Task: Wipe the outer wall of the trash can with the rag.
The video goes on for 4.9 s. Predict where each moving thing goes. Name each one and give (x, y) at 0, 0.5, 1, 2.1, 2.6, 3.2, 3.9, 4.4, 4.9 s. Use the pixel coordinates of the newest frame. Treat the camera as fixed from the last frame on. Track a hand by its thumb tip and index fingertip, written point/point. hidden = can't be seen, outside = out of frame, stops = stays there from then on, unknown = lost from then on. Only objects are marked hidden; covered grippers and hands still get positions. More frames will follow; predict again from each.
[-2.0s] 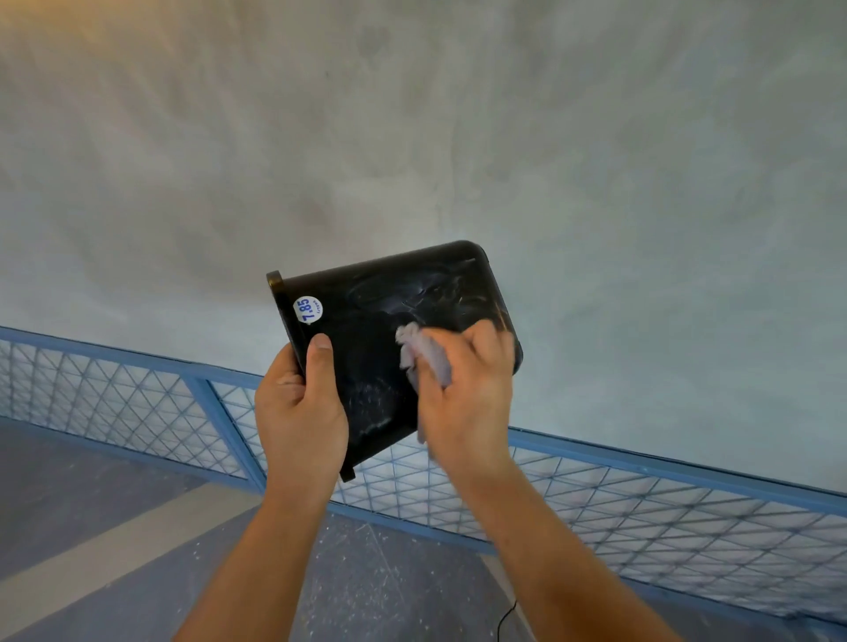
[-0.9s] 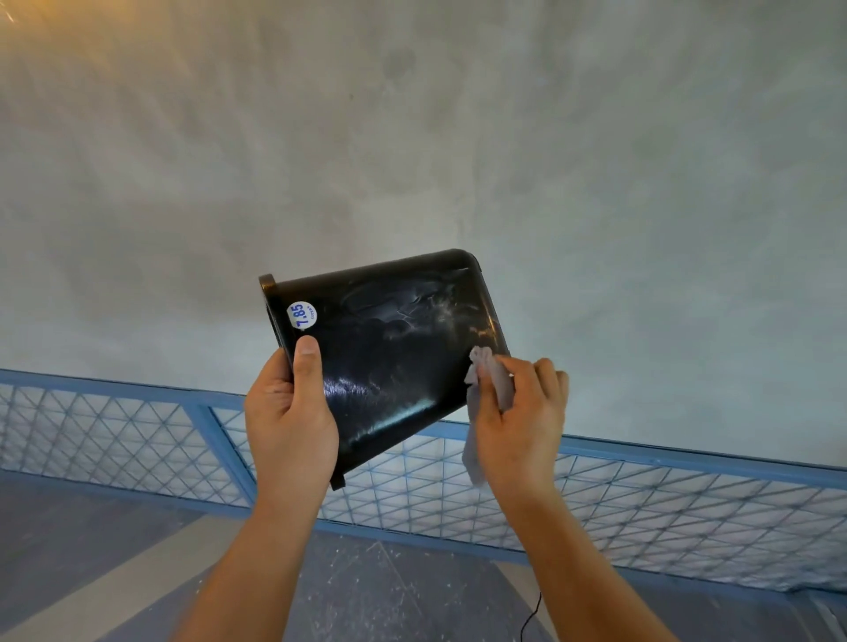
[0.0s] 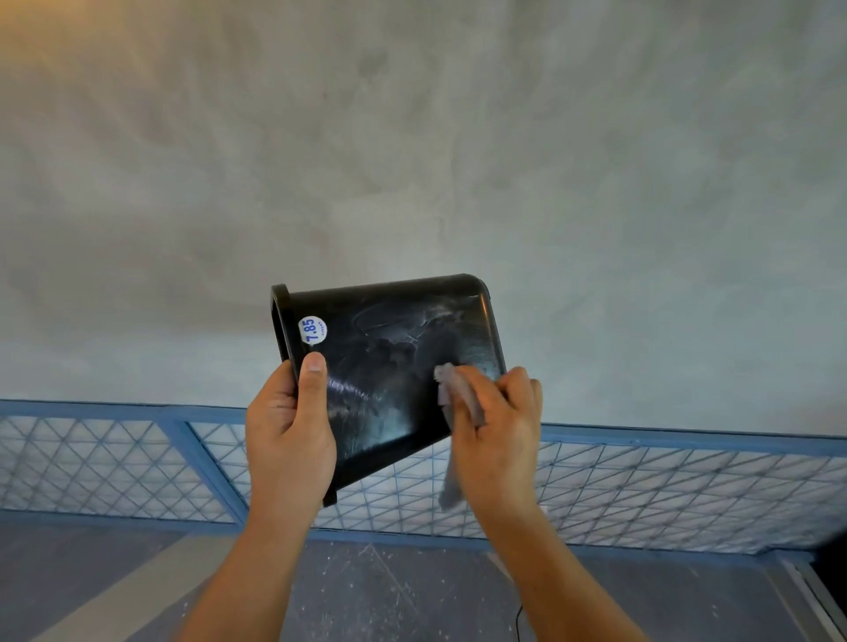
black plastic trash can: (388, 376) (410, 384) (445, 388) (492, 381) (485, 378) (465, 381) (470, 360) (477, 334) (496, 361)
gray rag: (455, 404) (481, 388) (504, 359) (493, 341) (484, 363) (494, 359) (426, 345) (444, 361) (447, 398)
left hand: (310, 351)/(339, 372) (334, 365)/(363, 383) (367, 368)/(398, 386) (423, 363)/(438, 391) (415, 356)/(424, 393) (386, 349)/(398, 386) (379, 329)/(406, 366) (401, 313)/(421, 325) (409, 335)/(434, 350)
right hand: (455, 390)/(448, 370) (482, 380)/(473, 362) (506, 352)/(501, 341) (496, 335)/(485, 320) (488, 359)/(478, 343) (491, 352)/(482, 346) (430, 334)/(424, 323) (456, 357)/(449, 342) (459, 397)/(449, 378)

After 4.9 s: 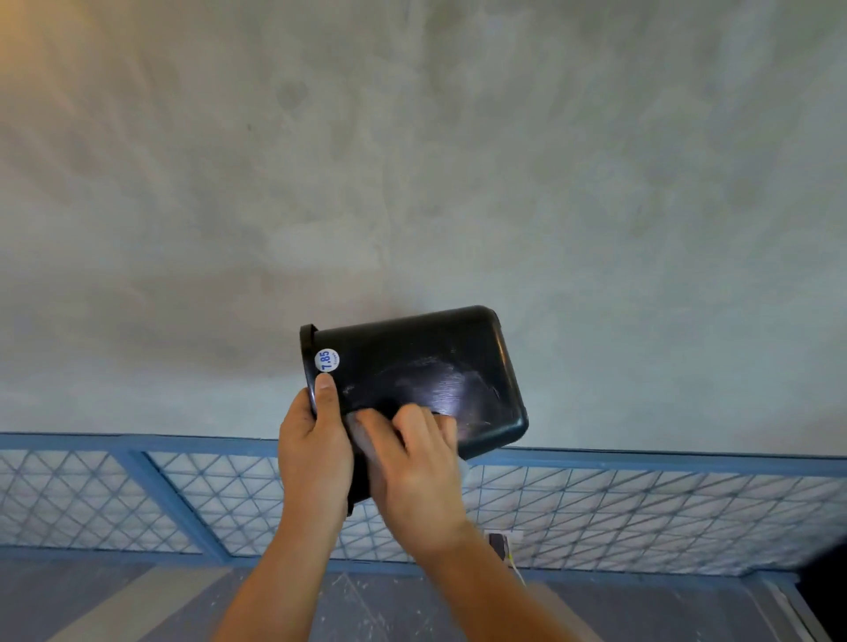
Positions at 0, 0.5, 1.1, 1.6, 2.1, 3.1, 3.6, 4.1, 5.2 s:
black plastic trash can: (413, 397) (390, 409) (377, 412) (393, 403) (398, 407) (393, 409) (392, 448) (362, 457) (451, 429)
gray rag: (364, 437) (419, 426) (445, 400) (389, 411) (358, 424) (487, 457) (490, 483) (468, 491) (505, 375)
left hand: (318, 373)/(350, 386) (297, 396)/(326, 409) (288, 397)/(317, 413) (314, 383)/(341, 407) (310, 389)/(337, 412) (305, 369)/(335, 380) (338, 335)/(379, 390) (302, 354)/(311, 392) (367, 351)/(381, 374)
right hand: (377, 435)/(366, 415) (418, 428)/(411, 399) (445, 404)/(440, 380) (401, 407)/(386, 382) (374, 413)/(357, 392) (514, 396)/(496, 392) (511, 425)/(496, 421) (486, 431)/(470, 431) (514, 388)/(511, 347)

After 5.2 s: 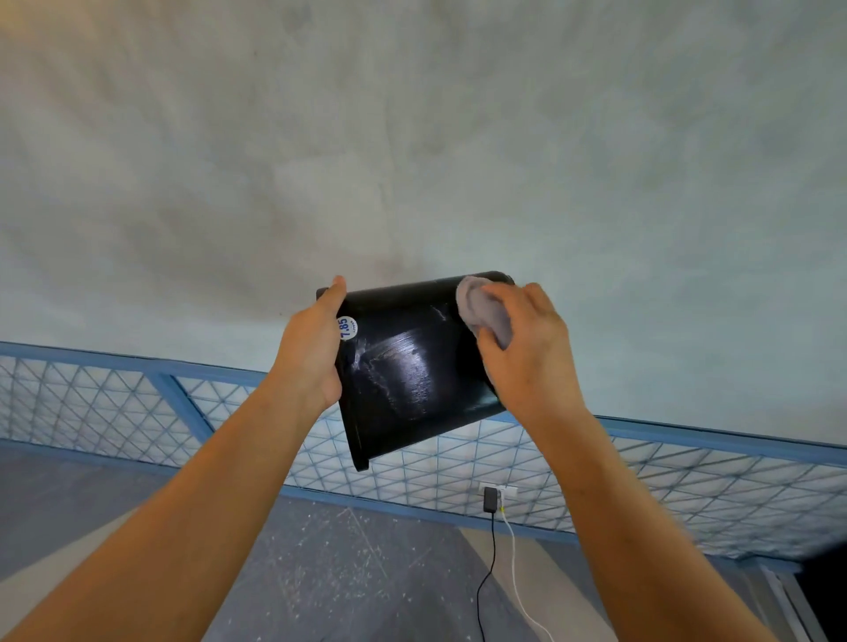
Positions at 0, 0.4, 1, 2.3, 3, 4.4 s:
black plastic trash can: (426, 360) (423, 373) (377, 338) (267, 312) (294, 300) (313, 313)
gray rag: (482, 311) (453, 329) (357, 308) (332, 257) (230, 321) (287, 329)
left hand: (349, 277)/(364, 303) (337, 291)/(356, 322) (286, 274)/(311, 299) (180, 243)/(207, 270) (211, 236)/(230, 257) (225, 253)/(234, 262)
right hand: (489, 324)/(490, 284) (463, 311)/(456, 287) (362, 317)/(349, 286) (328, 234)/(327, 228) (238, 324)/(216, 314) (300, 343)/(270, 318)

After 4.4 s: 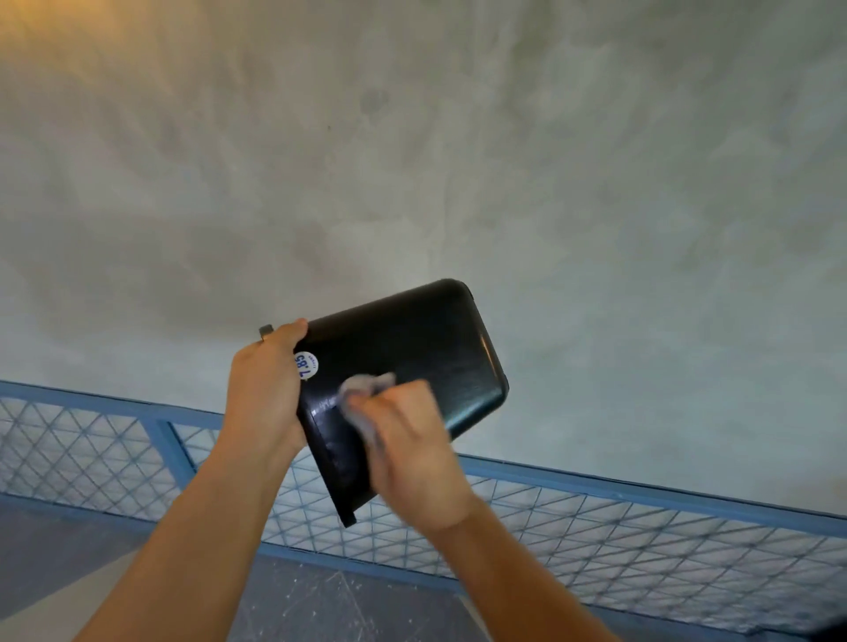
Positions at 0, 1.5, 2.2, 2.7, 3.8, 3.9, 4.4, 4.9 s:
black plastic trash can: (390, 387) (405, 396) (385, 380) (402, 391) (380, 386) (391, 396) (386, 393) (382, 392)
gray rag: (361, 402) (477, 380) (438, 428) (392, 422) (470, 394) (474, 359) (451, 349) (470, 326)
left hand: (307, 323)/(317, 333) (331, 300)/(340, 314) (303, 290)/(309, 300) (317, 301)/(327, 313) (293, 301)/(304, 316) (309, 306)/(320, 321) (300, 302)/(316, 320) (297, 308)/(320, 326)
right hand: (372, 416)/(347, 391) (480, 346)/(461, 335) (456, 450)/(435, 434) (431, 439)/(386, 424) (478, 401)/(470, 375) (486, 369)/(478, 347) (465, 362)/(454, 340) (481, 340)/(476, 315)

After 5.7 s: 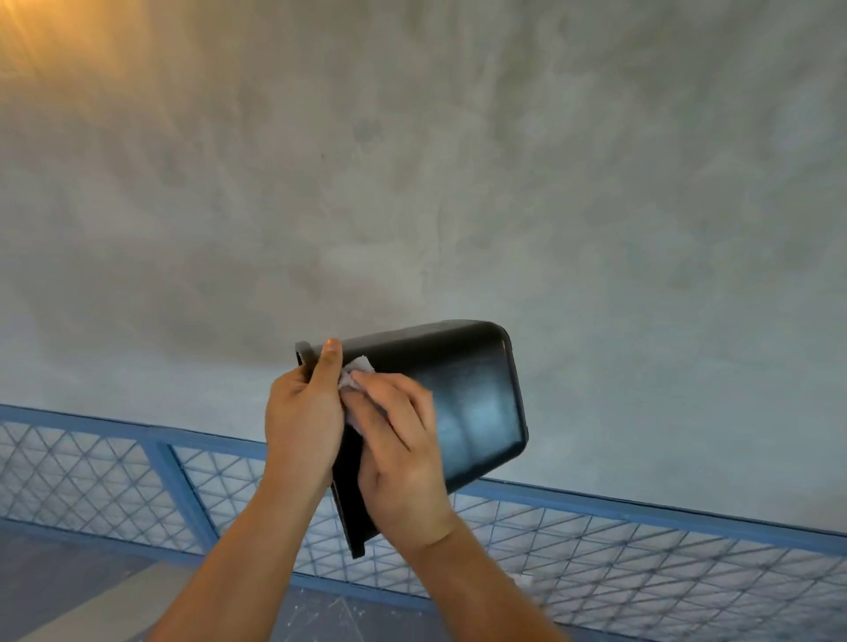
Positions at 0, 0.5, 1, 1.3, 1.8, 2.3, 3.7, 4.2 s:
black plastic trash can: (413, 421) (363, 398) (398, 416) (412, 406) (424, 406) (438, 401) (444, 450) (460, 453)
gray rag: (353, 385) (473, 393) (519, 405) (436, 428) (388, 444) (587, 446) (557, 526) (563, 536)
left hand: (335, 334)/(364, 370) (268, 324)/(285, 346) (318, 331)/(341, 348) (336, 327)/(356, 352) (362, 332)/(377, 366) (372, 357)/(380, 400) (373, 383)/(400, 421) (374, 398)/(401, 437)
right hand: (366, 406)/(351, 382) (493, 411)/(480, 385) (529, 389)/(524, 362) (443, 438)/(438, 412) (405, 449)/(383, 430) (566, 351)/(543, 374) (535, 478)/(531, 453) (551, 508)/(547, 464)

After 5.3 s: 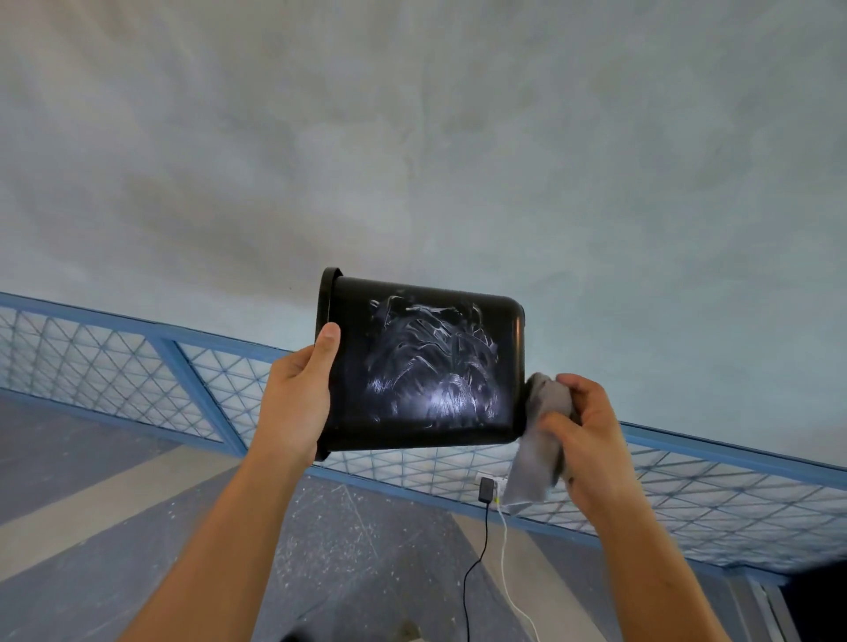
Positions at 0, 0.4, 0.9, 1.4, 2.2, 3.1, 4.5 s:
black plastic trash can: (421, 367) (360, 333) (270, 310) (261, 301) (326, 313) (365, 312) (336, 320)
gray rag: (537, 439) (484, 318) (270, 248) (221, 236) (348, 262) (332, 278) (359, 301)
left hand: (331, 321)/(362, 358) (278, 305)/(301, 339) (188, 276)/(218, 314) (185, 276)/(201, 323) (250, 289)/(257, 337) (284, 280)/(292, 331) (252, 284)/(264, 338)
right hand: (542, 422)/(553, 379) (490, 297)/(492, 260) (251, 208)/(256, 179) (203, 231)/(223, 223) (347, 273)/(337, 253) (346, 297)/(321, 270) (371, 323)/(348, 295)

